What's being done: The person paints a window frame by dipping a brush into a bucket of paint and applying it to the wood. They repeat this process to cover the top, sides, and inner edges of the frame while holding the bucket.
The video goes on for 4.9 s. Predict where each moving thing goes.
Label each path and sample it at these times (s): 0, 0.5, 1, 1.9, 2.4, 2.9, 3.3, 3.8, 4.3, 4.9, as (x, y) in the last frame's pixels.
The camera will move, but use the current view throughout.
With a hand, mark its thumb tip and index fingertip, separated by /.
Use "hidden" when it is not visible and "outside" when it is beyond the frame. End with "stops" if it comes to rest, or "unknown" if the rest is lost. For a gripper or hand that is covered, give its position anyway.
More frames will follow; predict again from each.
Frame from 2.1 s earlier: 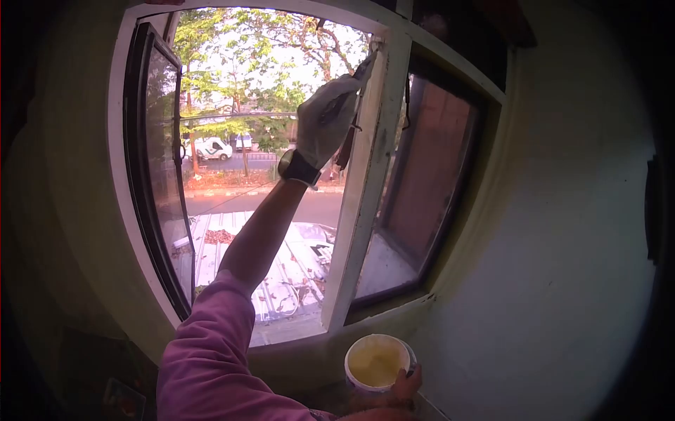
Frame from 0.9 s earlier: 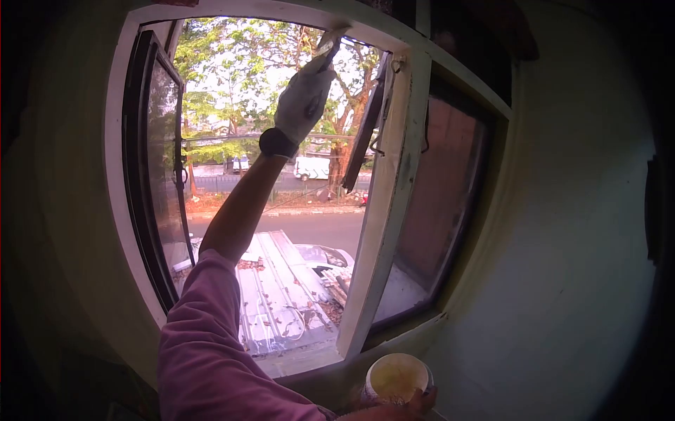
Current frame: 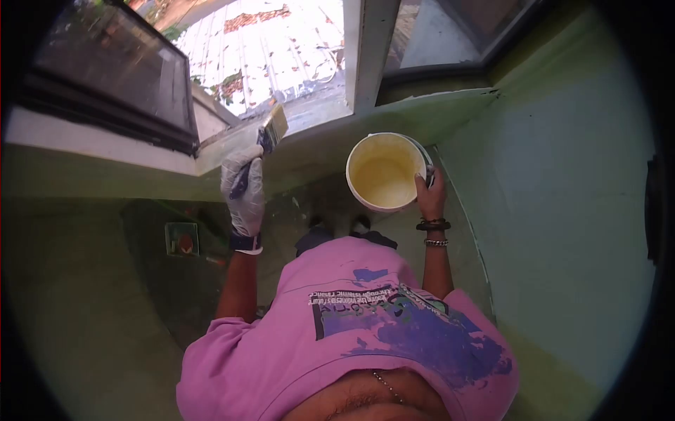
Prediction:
blue-handled paintbrush: (264, 142) (336, 213) (284, 273) (430, 191) (404, 209) (416, 199) (384, 228) (323, 193) (291, 219) (302, 261)
white plastic paint bucket: (386, 172) (366, 188) (400, 179) (391, 224) (394, 246) (363, 238) (340, 259) (320, 280) (298, 274) (288, 266)
left hand: (258, 160)/(258, 152) (343, 222)/(345, 209) (288, 270)/(285, 265) (436, 221)/(443, 204) (372, 239)/(370, 228) (362, 225)/(368, 220) (358, 243)/(358, 241) (317, 262)/(319, 262) (303, 315)/(307, 294) (309, 288)/(300, 276)
right hand: (418, 176)/(427, 169) (392, 176)/(401, 163) (419, 178)/(428, 162) (445, 180)/(406, 195) (407, 232)/(392, 239) (433, 211)/(429, 203) (398, 228)/(380, 218) (331, 227)/(332, 182) (310, 246)/(299, 212) (332, 255)/(304, 253)

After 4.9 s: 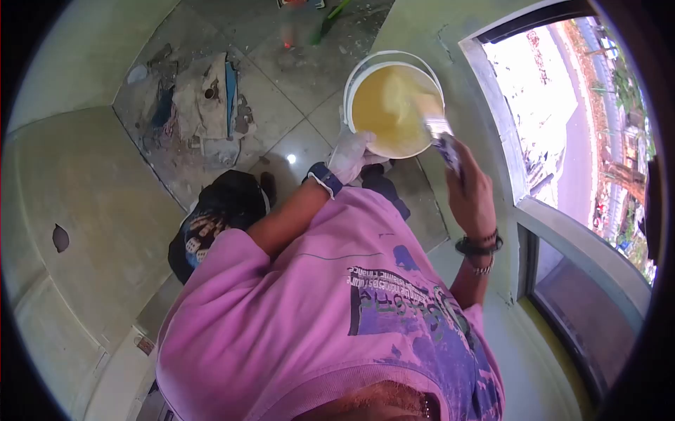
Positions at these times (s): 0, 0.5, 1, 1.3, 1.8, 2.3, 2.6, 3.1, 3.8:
blue-handled paintbrush: (441, 135) (407, 118) hidden hidden hidden hidden hidden hidden hidden
white plastic paint bucket: (395, 109) (407, 126) (410, 109) (392, 85) (380, 106) (377, 127) (354, 128) (351, 134) (384, 112)
left hand: (375, 133)/(377, 121) (386, 151)/(388, 136) (396, 143)/(392, 117) (382, 122)/(377, 101) (374, 133)/(375, 123) (374, 156)/(368, 140) (354, 158)/(355, 144) (351, 165)/(358, 150) (383, 145)/(379, 129)
right hand: (453, 166)/(452, 138) (417, 129)/(412, 118) (628, 188)/(646, 178) unknown

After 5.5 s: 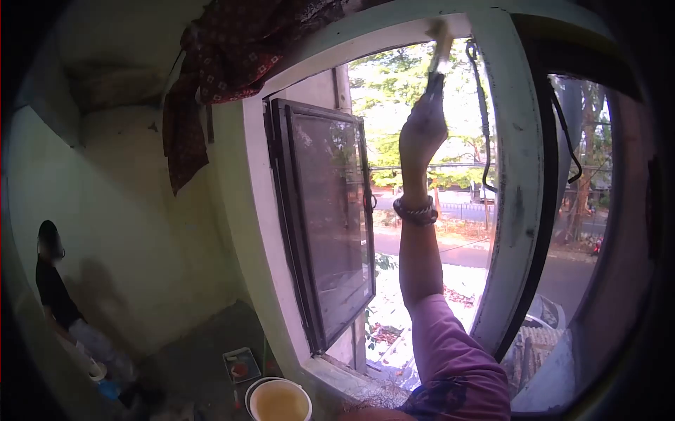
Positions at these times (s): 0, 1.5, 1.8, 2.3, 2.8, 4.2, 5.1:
blue-handled paintbrush: (438, 65) outside outside outside (293, 295) (271, 122) (277, 126)
white plastic paint bucket: (280, 402) outside outside outside outside (229, 418) (234, 405)
left hand: outside/(283, 420) outside outside outside outside outside outside/(237, 419)
right hand: (427, 95)/(443, 77) outside outside outside (313, 331)/(307, 301) (274, 135)/(270, 124) (281, 137)/(276, 129)

